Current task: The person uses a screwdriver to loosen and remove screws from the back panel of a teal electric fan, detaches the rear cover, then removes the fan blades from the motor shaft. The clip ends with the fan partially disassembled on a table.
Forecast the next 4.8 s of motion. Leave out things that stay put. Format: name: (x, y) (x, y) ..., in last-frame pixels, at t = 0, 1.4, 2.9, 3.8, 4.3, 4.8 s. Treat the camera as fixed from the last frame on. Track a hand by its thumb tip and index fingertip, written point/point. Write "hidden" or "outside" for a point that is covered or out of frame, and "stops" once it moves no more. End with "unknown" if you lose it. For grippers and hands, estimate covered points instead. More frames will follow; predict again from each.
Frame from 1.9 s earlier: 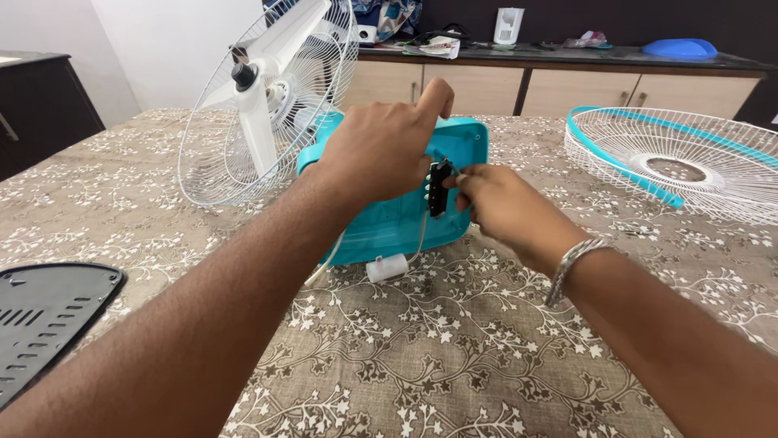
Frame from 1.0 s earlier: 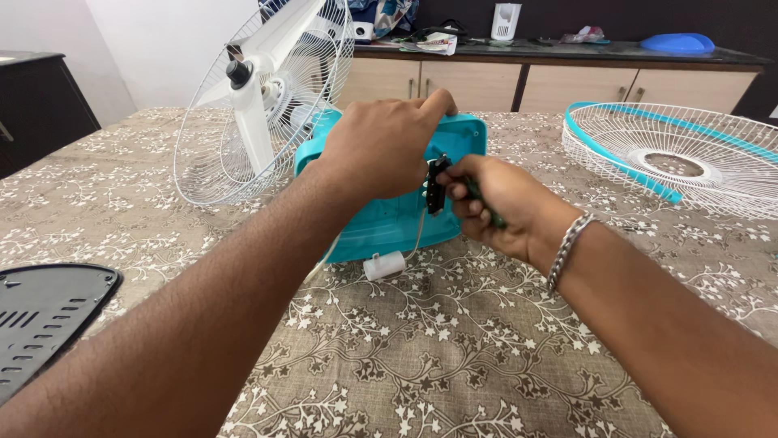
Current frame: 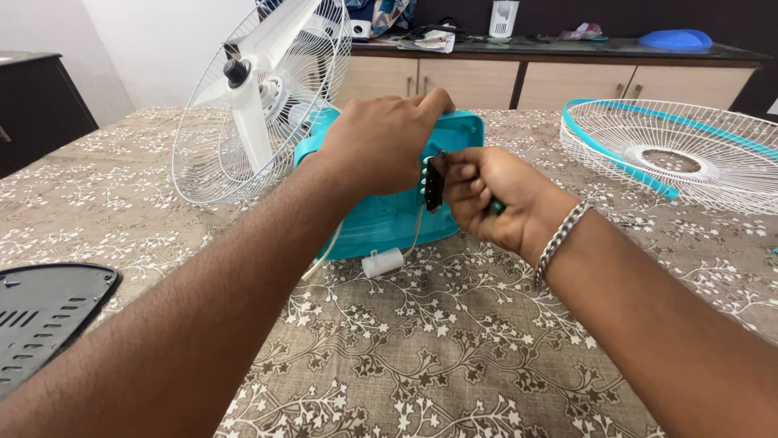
green-handled screwdriver: (489, 201) (485, 202) (507, 209) (490, 291) (494, 263) (490, 260)
left hand: (409, 154)/(435, 108) (410, 162)/(437, 109) (112, 294)/(76, 311) (472, 210)/(464, 206) (460, 217)/(459, 220) (439, 219)/(428, 202)
right hand: (449, 157)/(452, 166) (457, 156)/(459, 157) (488, 206)/(488, 226) (475, 208)/(444, 223) (478, 214)/(448, 214) (467, 217)/(455, 228)

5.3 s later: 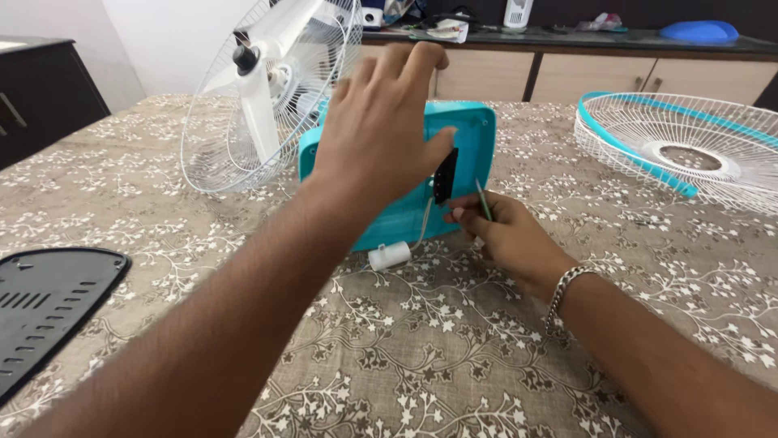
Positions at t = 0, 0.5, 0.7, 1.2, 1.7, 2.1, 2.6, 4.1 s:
green-handled screwdriver: (486, 212) (472, 213) (474, 212) (475, 213) (476, 212) (471, 212) (478, 228) (471, 242)
left hand: (442, 126)/(431, 69) (472, 111)/(414, 118) (468, 108)/(414, 119) stops
right hand: (460, 214)/(451, 214) (451, 218)/(447, 218) (452, 220)/(448, 219) (453, 217)/(450, 217) (451, 216)/(448, 217) (446, 212)/(443, 214) (450, 211)/(445, 213) (447, 208)/(439, 224)

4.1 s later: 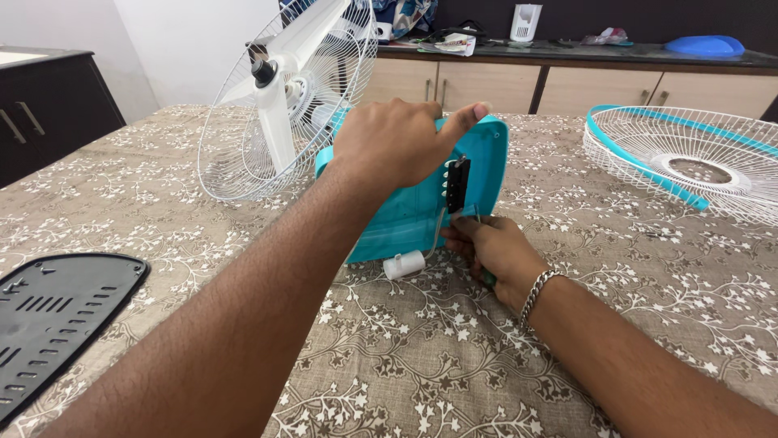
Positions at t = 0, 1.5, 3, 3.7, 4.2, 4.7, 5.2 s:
left hand: (482, 113)/(432, 125) (454, 230)/(434, 205) (452, 220)/(470, 217) stops
right hand: (458, 215)/(450, 231) (487, 253)/(475, 242) (487, 254)/(482, 260) (485, 251)/(493, 250) (475, 285)/(489, 270) (492, 256)/(502, 252) (494, 255)/(509, 252)

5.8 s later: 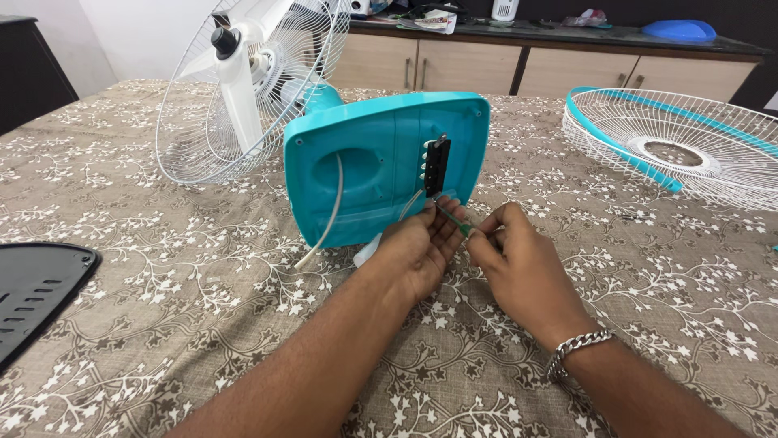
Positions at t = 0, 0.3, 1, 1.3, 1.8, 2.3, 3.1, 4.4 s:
right hand: (472, 238)/(486, 236) (467, 247)/(490, 237) (470, 239)/(487, 236) (467, 242)/(487, 235) (466, 234)/(471, 247) (464, 235)/(468, 250) (466, 231)/(470, 261) (463, 236)/(471, 238)

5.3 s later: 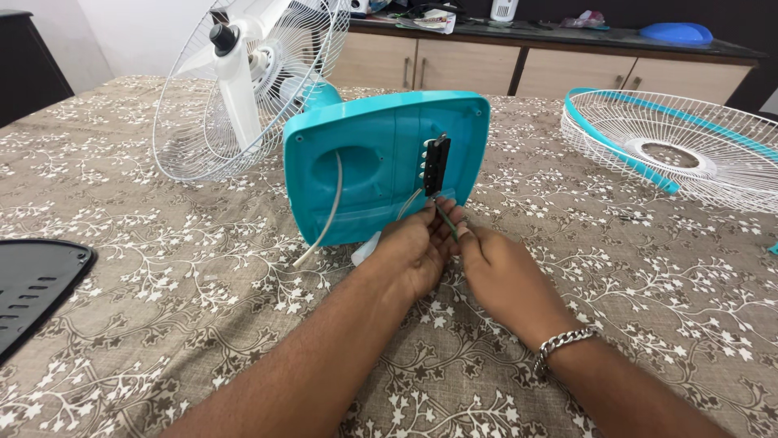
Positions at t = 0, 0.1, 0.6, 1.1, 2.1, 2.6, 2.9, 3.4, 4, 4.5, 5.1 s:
green-handled screwdriver: (453, 226) (460, 233) (452, 221) (455, 223) (466, 239) (458, 227) (452, 222) (457, 236) (458, 230) stops
right hand: (463, 233)/(469, 245) (459, 236)/(474, 236) (462, 233)/(464, 249) (466, 232)/(472, 247) (458, 249)/(477, 245) (465, 238)/(469, 261) (456, 237)/(466, 260) (458, 245)/(468, 261) (468, 247)/(474, 250) (470, 238)/(471, 252) (472, 235)/(472, 257)

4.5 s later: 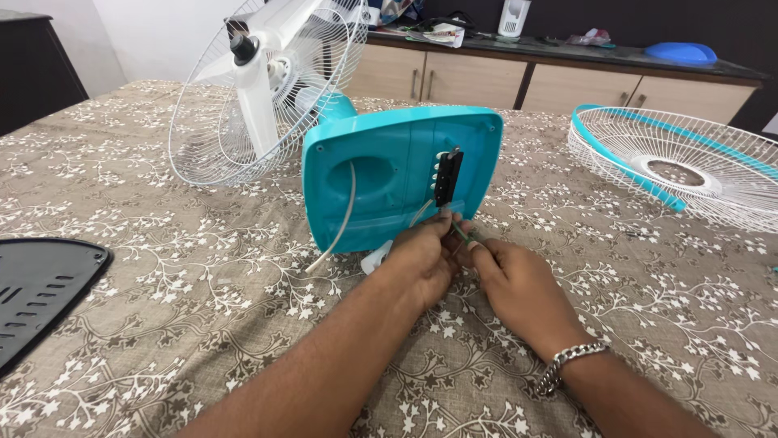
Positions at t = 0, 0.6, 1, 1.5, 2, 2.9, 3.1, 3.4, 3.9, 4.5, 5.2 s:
green-handled screwdriver: (467, 238) (467, 236) (472, 243) (479, 227) (478, 218) (474, 241) (476, 240) (476, 243) (474, 241) (466, 234) (460, 240)
left hand: (444, 215)/(455, 217) (440, 214)/(452, 217) (441, 217)/(451, 216) (458, 224)/(463, 222) (432, 207)/(436, 186) (431, 149)/(423, 111) (425, 157)/(421, 112) (425, 160)/(421, 109) (425, 161)/(420, 112) stops
right hand: (478, 250)/(478, 263) (479, 247)/(478, 268) (472, 251)/(481, 256) (489, 234)/(478, 245) (488, 231)/(478, 230) (468, 244)/(465, 231) (467, 242)/(465, 233) (466, 243)/(465, 232) (469, 246)/(466, 236) (461, 236)/(456, 238) (464, 232)/(453, 242)

